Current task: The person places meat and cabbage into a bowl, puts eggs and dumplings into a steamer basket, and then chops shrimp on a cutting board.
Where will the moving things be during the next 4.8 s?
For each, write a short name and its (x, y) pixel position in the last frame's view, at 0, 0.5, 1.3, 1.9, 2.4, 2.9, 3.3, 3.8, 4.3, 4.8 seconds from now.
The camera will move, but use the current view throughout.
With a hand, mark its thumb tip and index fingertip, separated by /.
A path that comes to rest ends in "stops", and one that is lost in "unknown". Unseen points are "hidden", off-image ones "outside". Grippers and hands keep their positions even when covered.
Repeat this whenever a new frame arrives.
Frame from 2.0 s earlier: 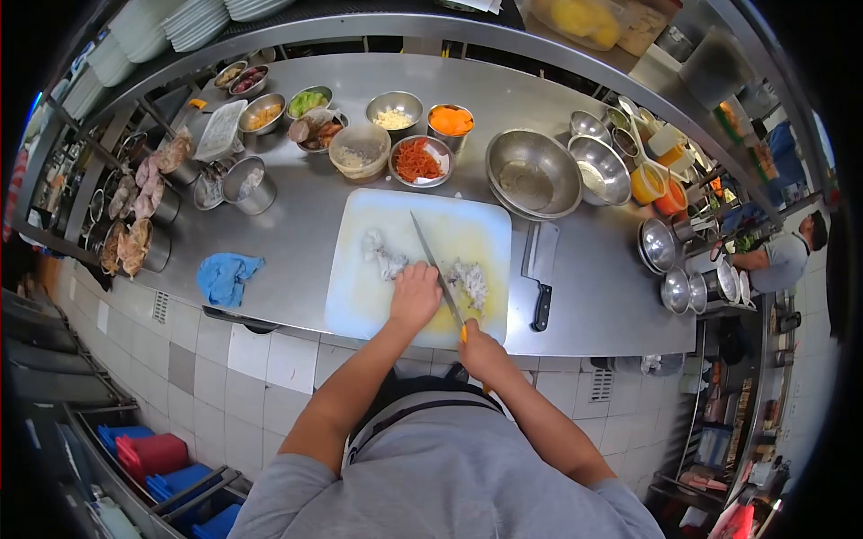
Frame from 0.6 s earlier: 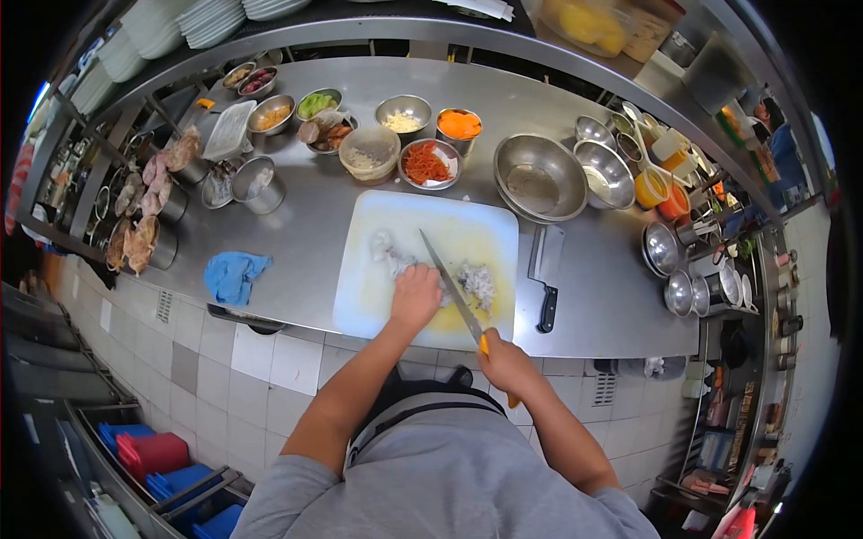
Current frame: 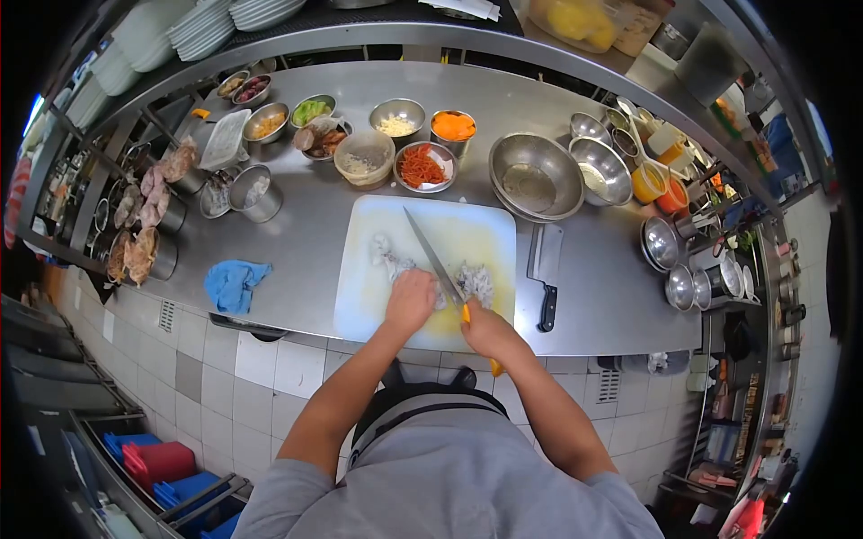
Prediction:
long knife with yellow handle: (450, 290) (438, 285) (437, 284) (432, 282) (433, 293) (455, 300) (463, 300) (461, 291) (456, 306) (450, 304)
left hand: (433, 287)/(431, 280) (432, 288)/(430, 279) (428, 289)/(426, 281) (427, 289)/(424, 282) (422, 290)/(421, 282) (425, 306)/(421, 289) (447, 296)/(444, 285) (447, 298)/(443, 293) stops
right hand: (465, 319)/(471, 306) (449, 325)/(459, 314) (451, 318)/(459, 305) (440, 318)/(450, 307) (437, 341)/(448, 330) (460, 343)/(472, 328) (473, 339)/(483, 324) (472, 323)/(479, 306) (468, 345)/(476, 332) (463, 343)/(471, 332)

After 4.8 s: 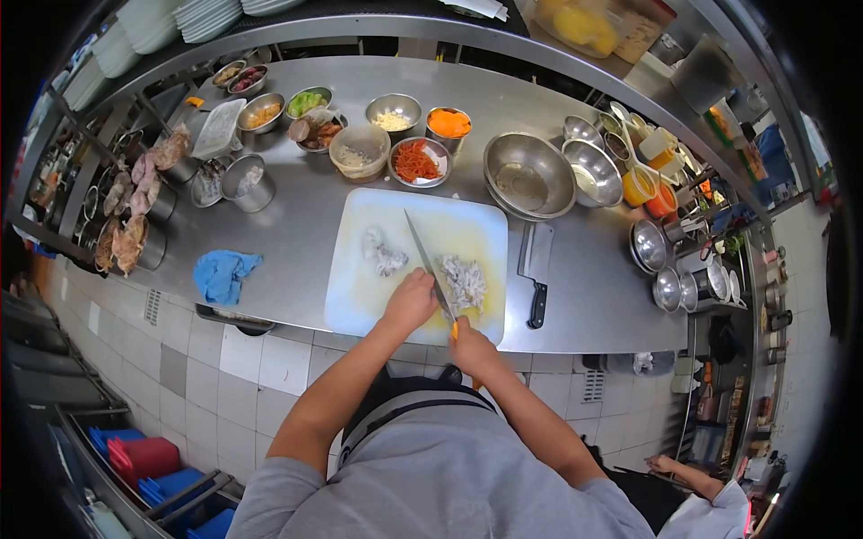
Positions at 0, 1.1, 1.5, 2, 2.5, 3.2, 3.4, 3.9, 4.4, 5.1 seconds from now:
long knife with yellow handle: (442, 298) (456, 285) (462, 286) (459, 301) (443, 275) (440, 276) (442, 295) (450, 282) (464, 278) (451, 287)
bunch of raw peeled shrimp: (388, 260) (388, 260) (388, 260) (388, 260) (388, 260) (388, 260) (388, 260) (388, 260) (388, 260) (420, 285)
left hand: (432, 293)/(431, 284) (429, 290)/(425, 276) (439, 289)/(435, 281) (436, 281)/(434, 278) (435, 283)/(434, 279) (429, 282)/(429, 281) (428, 281)/(427, 281) (410, 286)/(408, 283) (373, 284)/(375, 274) (429, 293)/(431, 275)
right hand: (455, 337)/(462, 326) (469, 323)/(478, 306) (476, 323)/(485, 307) (472, 333)/(478, 321) (457, 303)/(463, 292) (455, 306)/(459, 294) (456, 331)/(461, 317) (457, 319)/(467, 305) (472, 314)/(481, 300) (460, 320)/(468, 302)

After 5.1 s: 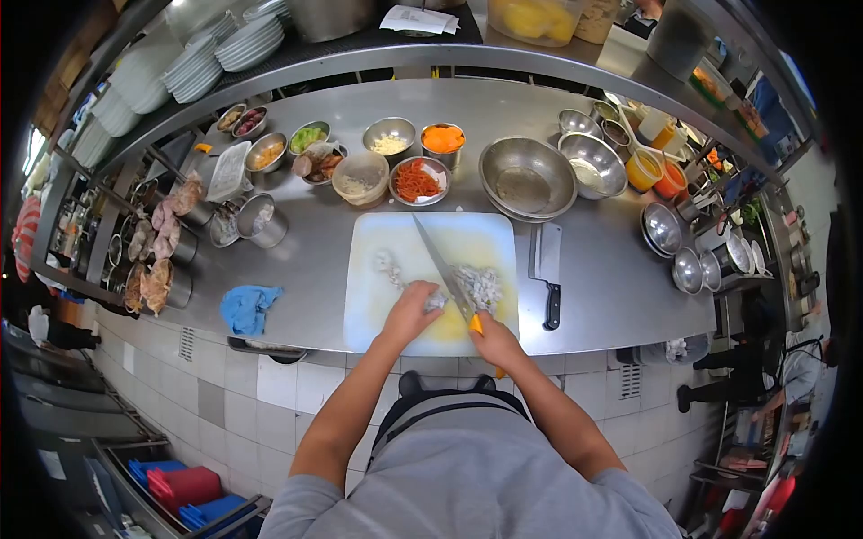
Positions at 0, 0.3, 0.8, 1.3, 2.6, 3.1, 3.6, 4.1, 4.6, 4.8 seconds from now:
long knife with yellow handle: (460, 298) (457, 295) (459, 290) (459, 292) (454, 297) (441, 289) (438, 288) (438, 293) (442, 315) (430, 292)
left hand: (438, 306)/(438, 289) (413, 291)/(414, 274) (420, 300)/(415, 297) (443, 308)/(441, 287) (438, 299)/(434, 291) (435, 298)/(434, 290) (432, 299)/(430, 291) (430, 298)/(429, 290) (425, 301)/(422, 295) (426, 302)/(422, 296)
right hand: (471, 329)/(478, 311) (470, 325)/(477, 310) (472, 324)/(479, 309) (472, 325)/(480, 307) (472, 326)/(478, 311) (461, 320)/(466, 310) (457, 319)/(458, 307) (460, 323)/(460, 313) (460, 351)/(465, 340) (442, 322)/(451, 311)

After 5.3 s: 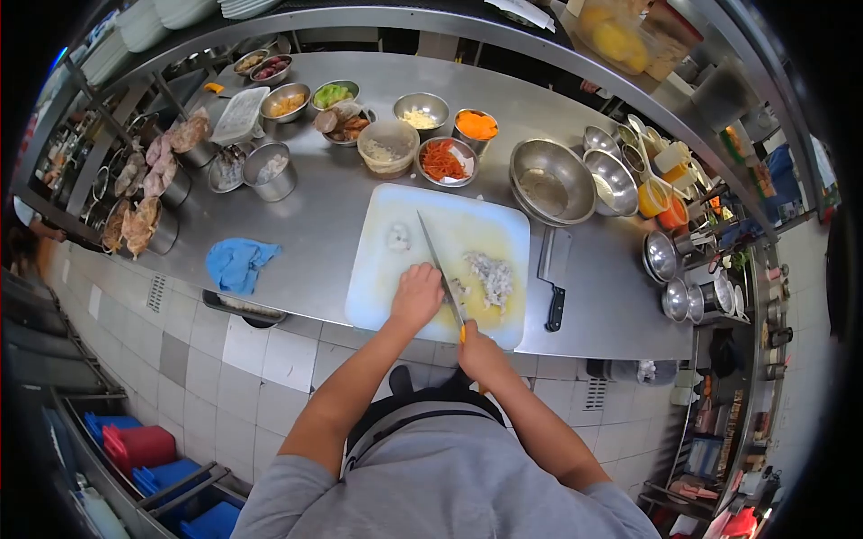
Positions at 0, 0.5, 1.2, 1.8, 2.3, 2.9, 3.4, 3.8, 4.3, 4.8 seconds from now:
long knife with yellow handle: (452, 299) (457, 309) (444, 293) (439, 280) (455, 287) (447, 281) (458, 323) (445, 294) (480, 297) (478, 321)
bunch of raw peeled shrimp: (442, 286) (440, 287) (440, 288) (437, 287) (432, 291) (440, 294) (447, 294) (452, 294) stops
left hand: (439, 286)/(437, 278) (434, 284)/(432, 277) (436, 286)/(435, 278) (433, 289)/(432, 281) (426, 290)/(425, 283) (436, 294)/(435, 286) (432, 292)/(431, 286) (437, 297)/(434, 286) (460, 301)/(460, 285) (454, 293)/(452, 288)
right hand: (464, 340)/(470, 327) (470, 345)/(475, 329) (452, 330)/(462, 319) (447, 316)/(454, 305) (464, 325)/(473, 310) (454, 318)/(464, 302) (466, 360)/(476, 343) (452, 325)/(461, 312) (487, 333)/(497, 319) (485, 356)/(493, 343)

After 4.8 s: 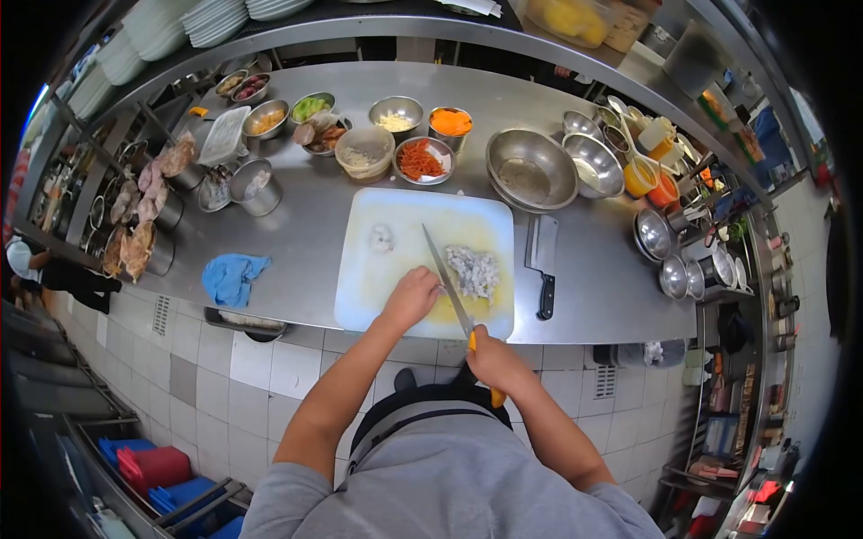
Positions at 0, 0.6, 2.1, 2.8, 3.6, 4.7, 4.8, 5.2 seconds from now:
long knife with yellow handle: (461, 313) (450, 308) (443, 295) (466, 293) (447, 295) (436, 289) (433, 281) (440, 303)
raw peeled shrimp: (380, 239) (380, 239) (380, 239) (432, 284) (431, 284) (427, 283) (428, 283) (422, 286)
left hand: (437, 288)/(435, 282) (434, 288)/(433, 281) (393, 283)/(393, 276) (433, 293)/(436, 276) (432, 286)/(430, 279) (424, 288)/(424, 280) stops
right hand: (471, 348)/(479, 334) (461, 346)/(467, 333) (450, 332)/(459, 315) (471, 326)/(479, 311) (462, 330)/(464, 317) (447, 324)/(454, 310) (445, 314)/(451, 302) (453, 336)/(461, 325)

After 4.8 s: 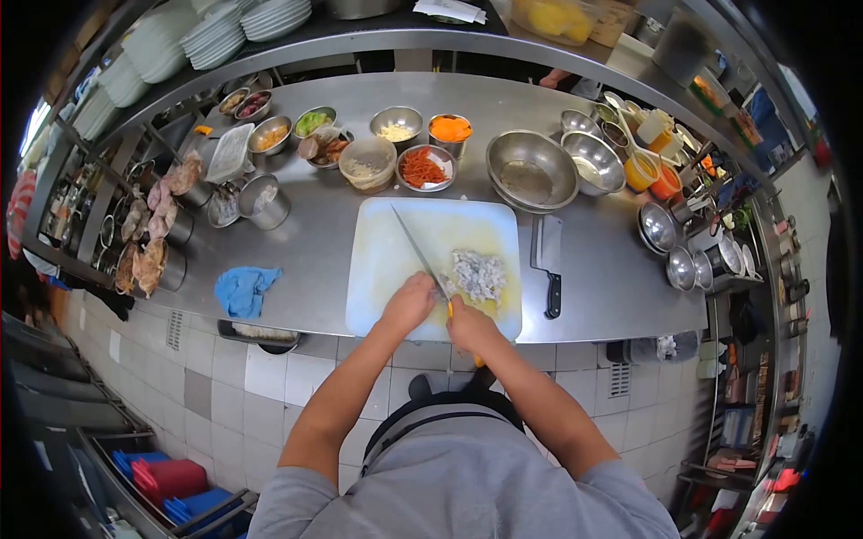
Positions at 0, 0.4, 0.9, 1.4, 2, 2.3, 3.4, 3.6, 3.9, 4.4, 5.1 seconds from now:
long knife with yellow handle: (440, 284) (447, 306) (444, 286) (445, 304) (431, 281) (440, 303) (473, 273) (473, 274) (462, 298) (543, 302) (528, 283)
left hand: (431, 293)/(431, 285) (426, 291)/(425, 283) (423, 293)/(419, 287) (423, 293)/(420, 289) (419, 293)/(414, 290) (420, 293)/(416, 292) (450, 299)/(452, 294) (442, 310)/(445, 298) (491, 340)/(495, 308) (482, 296)/(473, 271) (481, 280)/(479, 270)
right hand: (452, 316)/(459, 304) (461, 337)/(468, 326) (464, 316)/(467, 300) (463, 332)/(467, 319) (448, 307)/(453, 294) (456, 330)/(463, 318) (488, 304)/(494, 287) (495, 312)/(500, 286) (502, 328)/(500, 277) (576, 322)/(567, 271) (548, 309)/(539, 299)

